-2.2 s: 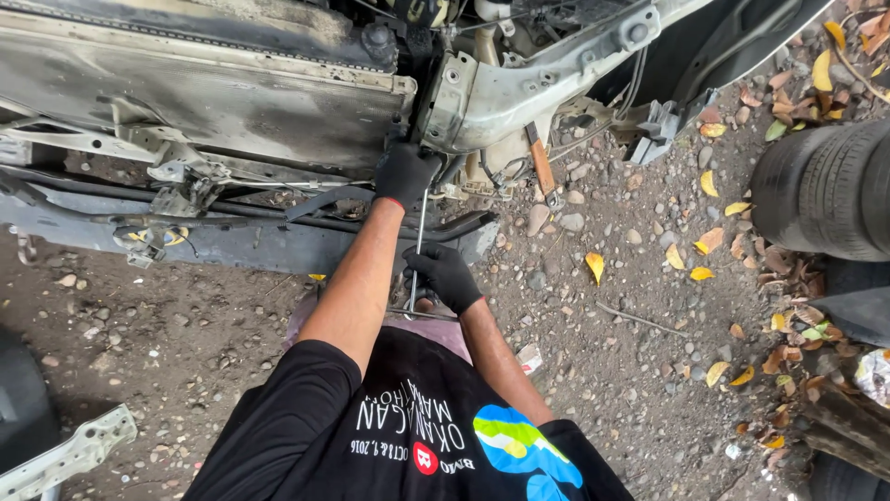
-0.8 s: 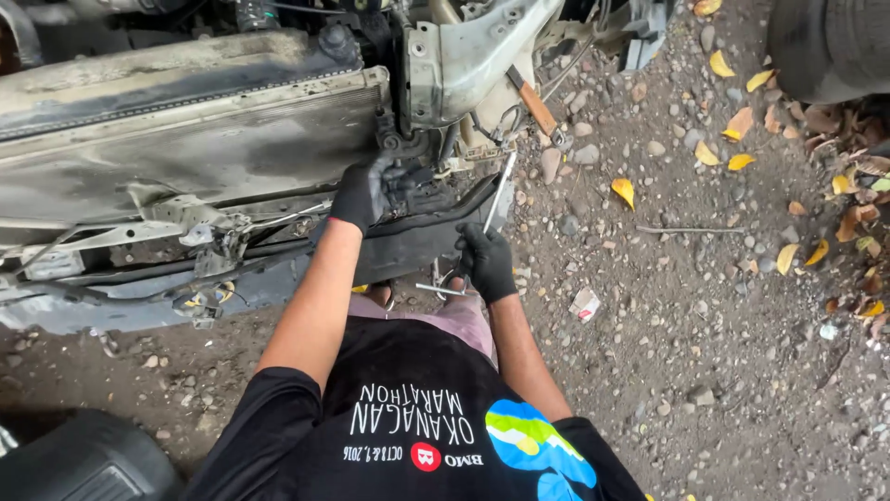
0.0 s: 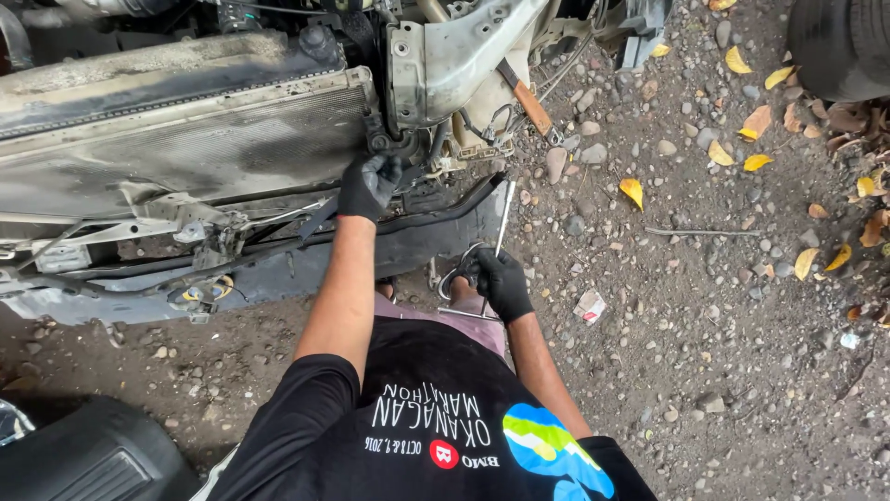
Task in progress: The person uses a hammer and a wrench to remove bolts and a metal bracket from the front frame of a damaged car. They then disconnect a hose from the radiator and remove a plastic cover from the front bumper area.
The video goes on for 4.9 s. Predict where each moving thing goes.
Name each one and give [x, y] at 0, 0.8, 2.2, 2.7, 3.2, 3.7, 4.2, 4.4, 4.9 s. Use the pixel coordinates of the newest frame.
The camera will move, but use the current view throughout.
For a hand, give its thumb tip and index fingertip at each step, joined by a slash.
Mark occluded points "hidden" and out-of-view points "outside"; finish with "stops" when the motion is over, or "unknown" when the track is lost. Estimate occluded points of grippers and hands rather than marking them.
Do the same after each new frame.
silver T-handle socket wrench: [498, 250] [489, 240] [476, 217] [474, 220] [449, 176] [418, 176] [420, 173] [431, 178] [427, 224]
left hand: [381, 151]/[383, 151] [388, 150]/[391, 147] [380, 159]/[368, 135] [382, 152]/[372, 135] [377, 154]/[374, 145] [376, 157]/[372, 144] [379, 157]/[375, 147] [378, 155]/[367, 149] [407, 239]/[415, 228]
right hand: [482, 251]/[474, 258] [474, 247]/[469, 253] [461, 226]/[456, 232] [458, 229]/[454, 235] [428, 179]/[422, 170] [403, 162]/[400, 165] [406, 151]/[405, 158] [419, 162]/[417, 171] [415, 225]/[411, 212]

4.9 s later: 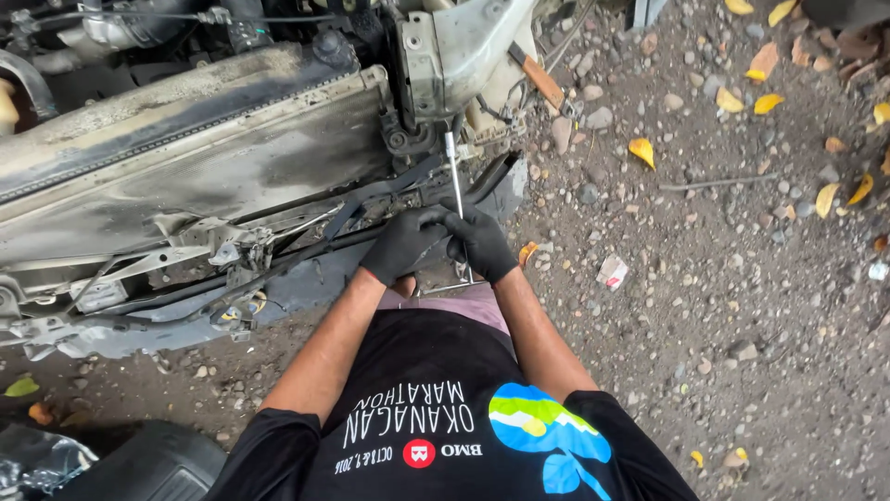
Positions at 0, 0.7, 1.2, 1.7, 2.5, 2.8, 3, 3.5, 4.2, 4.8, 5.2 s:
silver T-handle socket wrench: [460, 213] [501, 323] [522, 412] [516, 435] [469, 405] [430, 379] [421, 365] [444, 315] [470, 291] [452, 262] [450, 215]
left hand: [445, 231]/[450, 219] [463, 304]/[461, 302] [474, 368]/[483, 364] [466, 401]/[470, 395] [414, 366]/[422, 361] [380, 330]/[389, 331] [376, 313]/[380, 314] [395, 258]/[401, 260] [420, 236]/[418, 244] [435, 190]/[442, 197] [437, 148]/[444, 149]
right hand: [449, 215]/[442, 203] [503, 330]/[492, 318] [530, 425]/[523, 410] [521, 446]/[516, 433] [471, 415]/[471, 402] [430, 387]/[431, 376] [419, 378]/[423, 367] [444, 325]/[446, 314] [468, 299]/[471, 291] [453, 270]/[451, 261] [452, 221]/[446, 219]

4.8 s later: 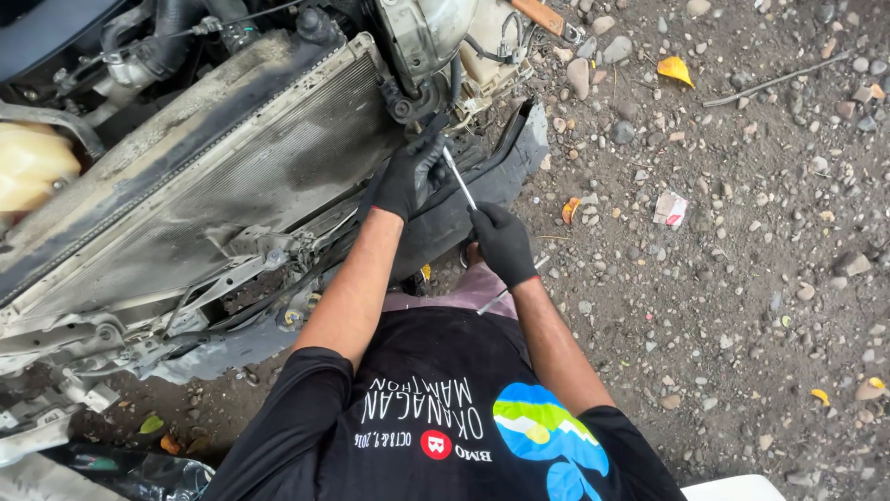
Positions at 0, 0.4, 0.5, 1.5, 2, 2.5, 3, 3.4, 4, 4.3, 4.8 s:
silver T-handle socket wrench: [474, 209] [463, 164] [461, 159] [455, 143] [463, 168] [462, 162] [454, 166] [469, 164] [457, 164] [471, 151] [462, 154]
left hand: [441, 141]/[451, 148] [435, 102]/[443, 102] [434, 99]/[443, 100] [434, 105]/[440, 111] [440, 120]/[439, 116] [447, 150]/[448, 149] [468, 189]/[474, 189] [475, 178]/[481, 183] [473, 186]/[481, 187] [489, 180]/[499, 177] [494, 172]/[500, 175]
right hand: [475, 214]/[472, 207] [463, 164]/[457, 167] [462, 158]/[457, 163] [455, 138]/[446, 149] [498, 209]/[482, 209] [491, 227]/[469, 231] [501, 245]/[508, 226] [479, 260]/[476, 250] [484, 240]/[496, 221] [496, 218]/[498, 211] [478, 238]/[501, 226]

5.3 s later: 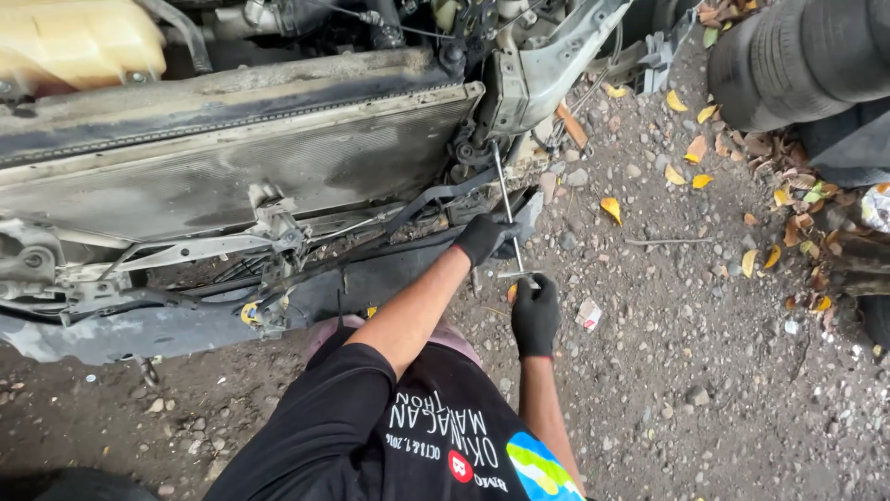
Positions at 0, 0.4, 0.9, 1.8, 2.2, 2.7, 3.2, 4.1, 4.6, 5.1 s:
left hand: [519, 225]/[521, 226] [514, 222]/[515, 226] [511, 217]/[509, 221] [513, 211]/[513, 218] [512, 205]/[512, 212] [511, 203]/[511, 210] [522, 234]/[526, 243] [517, 220]/[519, 231] [518, 215]/[518, 223] [513, 209]/[514, 220]
right hand: [528, 275]/[528, 279] [522, 268]/[500, 283] [520, 266]/[502, 284] [515, 271]/[522, 279] [529, 273]/[522, 279] [526, 276]/[512, 285] [534, 268]/[510, 279] [529, 268]/[509, 279] [529, 270]/[510, 277] [534, 276]/[525, 277]

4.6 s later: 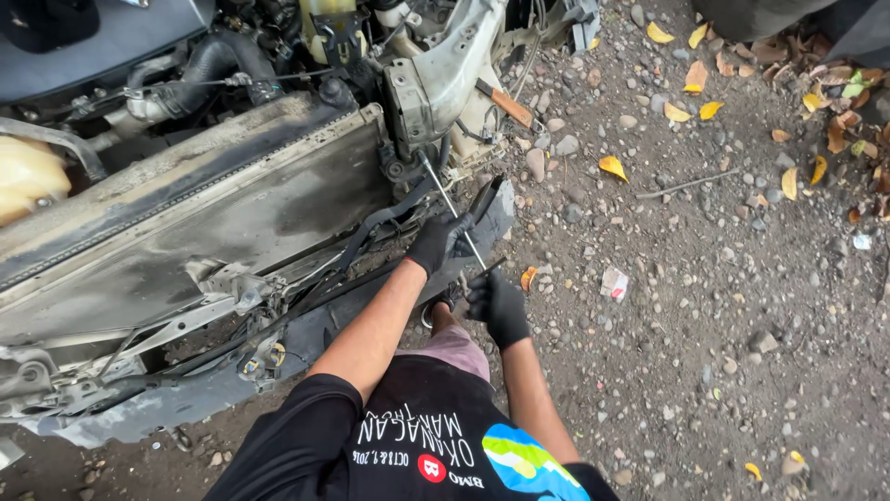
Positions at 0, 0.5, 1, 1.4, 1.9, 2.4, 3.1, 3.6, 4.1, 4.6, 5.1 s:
silver T-handle socket wrench: [453, 213] [451, 214] [452, 214] [448, 210] [451, 214] [411, 294] outside outside outside outside outside
left hand: [467, 217]/[471, 224] [461, 213]/[468, 223] [458, 210]/[463, 220] [457, 208]/[462, 214] [463, 218]/[473, 227] [401, 276]/[414, 282] [136, 492]/[164, 470] outside/[74, 493] outside/[0, 492] outside outside
right hand: [489, 271]/[471, 283] [494, 278]/[490, 279] [467, 283]/[473, 251] [476, 262]/[454, 275] [488, 260]/[460, 276] [454, 342]/[445, 344] [295, 462]/[296, 448] outside outside outside outside

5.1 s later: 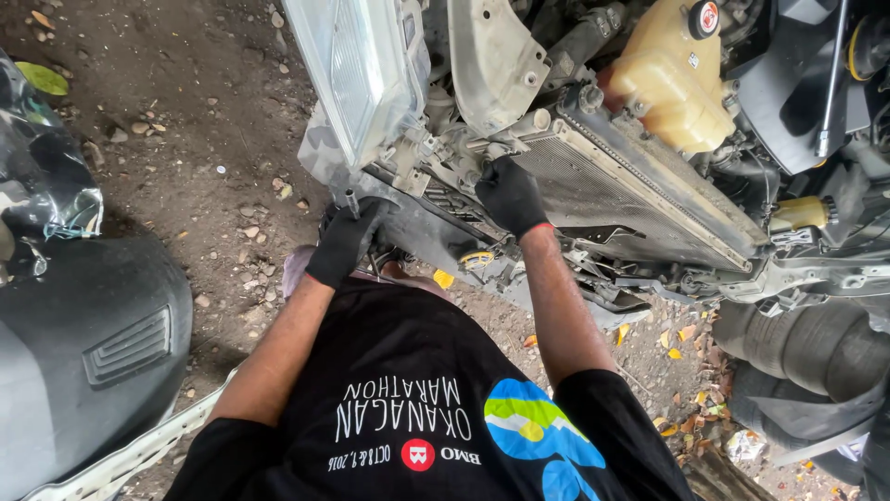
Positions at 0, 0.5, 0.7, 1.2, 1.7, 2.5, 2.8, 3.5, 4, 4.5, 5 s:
silver T-handle socket wrench: [362, 231] [386, 232] [398, 238] [449, 226] [465, 231] [462, 224] [462, 223] [401, 228] [404, 235] [408, 230] [413, 225]
left hand: [381, 208]/[395, 212] [412, 210]/[421, 216] [422, 216]/[421, 228] [483, 202]/[480, 210] [478, 204]/[478, 214] [482, 193]/[482, 203] [478, 211]/[477, 192] [420, 192]/[425, 209] [432, 207]/[434, 219] [440, 203]/[443, 217] [444, 202]/[448, 217]
right hand: [482, 181]/[491, 179] [480, 182]/[488, 178] [481, 181]/[490, 179] [499, 175]/[488, 174] [484, 176]/[477, 177] [485, 177]/[482, 173] [481, 178]/[487, 175] [473, 184]/[484, 174] stops

